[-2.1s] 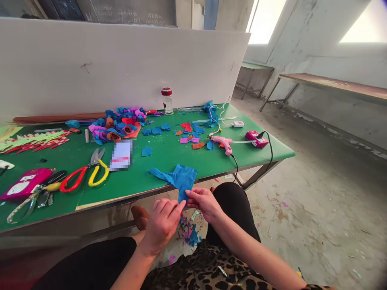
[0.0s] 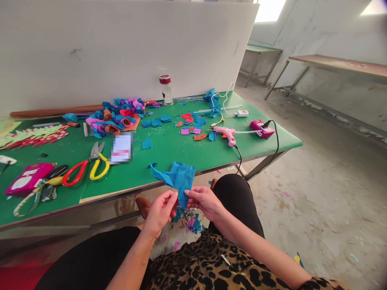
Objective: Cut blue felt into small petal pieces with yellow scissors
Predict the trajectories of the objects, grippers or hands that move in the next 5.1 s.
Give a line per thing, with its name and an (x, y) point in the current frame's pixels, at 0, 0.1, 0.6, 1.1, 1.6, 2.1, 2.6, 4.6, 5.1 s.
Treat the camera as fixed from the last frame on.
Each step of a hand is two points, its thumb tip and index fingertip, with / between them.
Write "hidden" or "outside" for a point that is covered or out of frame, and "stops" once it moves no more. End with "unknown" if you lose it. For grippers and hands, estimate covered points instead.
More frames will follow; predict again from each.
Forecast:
large blue felt sheet with a thin tail: (181, 178) (181, 178) (182, 178) (181, 177) (183, 177) (181, 179) (182, 179) (188, 176) (189, 174)
left hand: (180, 194)/(179, 204) (180, 194)/(178, 204) (179, 191)/(184, 189) (178, 193)/(185, 194) (173, 196)/(181, 192) (175, 193)/(175, 202) (186, 198)/(180, 207) unknown
right hand: (185, 191)/(187, 197) (185, 191)/(187, 197) (183, 193)/(184, 197) (188, 184)/(190, 196) (186, 190)/(189, 198) (185, 191)/(189, 199) (193, 181)/(188, 196) (193, 187)/(194, 195) (191, 187)/(194, 191)

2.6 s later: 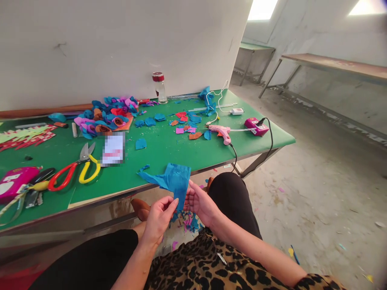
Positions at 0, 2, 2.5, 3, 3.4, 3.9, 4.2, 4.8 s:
scissors with yellow and red handles: (80, 166) hidden hidden hidden (159, 230) (178, 222) stops
large blue felt sheet with a thin tail: (177, 180) (183, 176) (184, 175) (186, 172) (187, 173) (185, 176) stops
right hand: (188, 181)/(183, 197) (188, 188)/(190, 195) (186, 187)/(190, 192) (189, 186)/(192, 193) (190, 186)/(194, 194) (188, 190)/(193, 197) stops

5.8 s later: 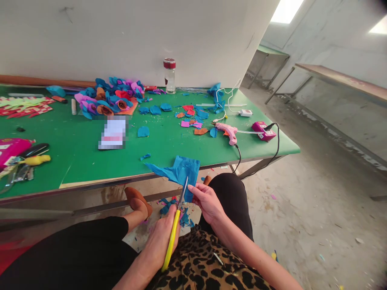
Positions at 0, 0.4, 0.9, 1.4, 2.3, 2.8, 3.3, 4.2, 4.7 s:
scissors with yellow and red handles: (177, 215) (163, 218) (163, 213) (165, 214) (165, 216) (164, 215) (164, 216) (158, 195) (143, 140)
large blue felt sheet with a thin tail: (184, 172) (180, 177) (180, 184) (180, 186) (180, 187) (180, 188) (180, 188) (179, 169) (170, 159)
left hand: (177, 222)/(179, 211) (160, 220)/(165, 218) (157, 211)/(163, 215) (156, 211)/(163, 216) (156, 215)/(164, 217) (155, 215)/(164, 218) (154, 215)/(164, 218) (148, 199)/(158, 199) (160, 145)/(154, 151)
right hand: (189, 186)/(189, 192) (189, 190)/(190, 196) (191, 198)/(190, 201) (191, 200)/(188, 202) (190, 202)/(188, 203) (190, 202)/(188, 204) (190, 203)/(188, 204) (188, 179)/(185, 181) (177, 126)/(190, 130)

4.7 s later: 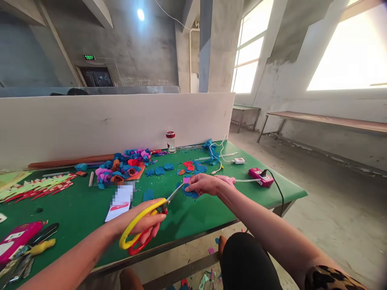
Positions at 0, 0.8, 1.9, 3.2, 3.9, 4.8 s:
scissors with yellow and red handles: (155, 211) (152, 231) (148, 212) (169, 228) stops
large blue felt sheet with a thin tail: (179, 228) (164, 210) stops
small folded blue felt piece: (191, 193) (175, 246) (169, 193) (184, 189) stops
left hand: (169, 215)/(164, 221) (166, 244)/(162, 221) (164, 201)/(153, 198) (157, 240)/(166, 220) (158, 240)/(167, 218) (159, 241)/(167, 225)
right hand: (183, 193)/(195, 193) (167, 246)/(165, 226) (170, 199)/(171, 198) (181, 197)/(185, 200) stops

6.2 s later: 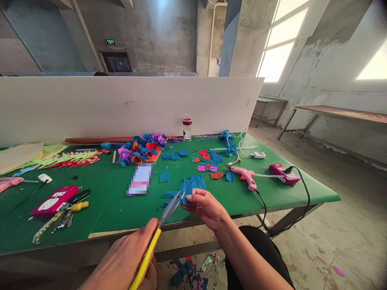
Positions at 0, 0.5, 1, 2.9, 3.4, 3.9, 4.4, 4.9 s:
scissors with yellow and red handles: (157, 233) (160, 230) (162, 232) hidden hidden hidden (173, 210) (134, 202)
small folded blue felt piece: (187, 193) (183, 201) (182, 203) (180, 212) (179, 219) (181, 217) (179, 222) (180, 214)
left hand: (145, 256)/(159, 226) (148, 248)/(160, 228) (145, 251)/(160, 228) unknown
right hand: (186, 196)/(195, 200) (183, 204)/(191, 205) (182, 207)/(190, 208) (181, 218)/(186, 215) (181, 224)/(185, 222) (181, 224)/(185, 220) (180, 227)/(187, 223) (177, 230)/(175, 232)

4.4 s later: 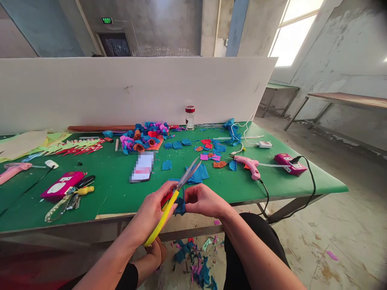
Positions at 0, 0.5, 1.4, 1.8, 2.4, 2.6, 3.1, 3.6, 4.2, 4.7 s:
scissors with yellow and red handles: (174, 196) (134, 187) (163, 191) (172, 217) (177, 211) (178, 210) (177, 209) (176, 210) (174, 213) (171, 219)
small folded blue felt piece: (180, 207) (181, 200) (181, 186) (190, 180) (190, 180) (191, 180) (190, 181) (190, 182) (189, 184) (191, 189)
left hand: (178, 205)/(182, 187) (146, 195)/(140, 176) (173, 194)/(169, 180) (167, 225)/(173, 204) (167, 218)/(175, 201) (170, 218)/(176, 201) (168, 219)/(175, 201) (165, 223)/(175, 201) (162, 232)/(173, 206) (165, 232)/(172, 214)
right hand: (181, 212)/(188, 208) (178, 214)/(176, 216) (179, 188)/(182, 189) (190, 179)/(193, 180) (187, 182)/(191, 182) (188, 182)/(192, 181) (188, 182)/(190, 183) (187, 183)/(190, 183) (187, 185)/(189, 185) (189, 190)/(191, 189)

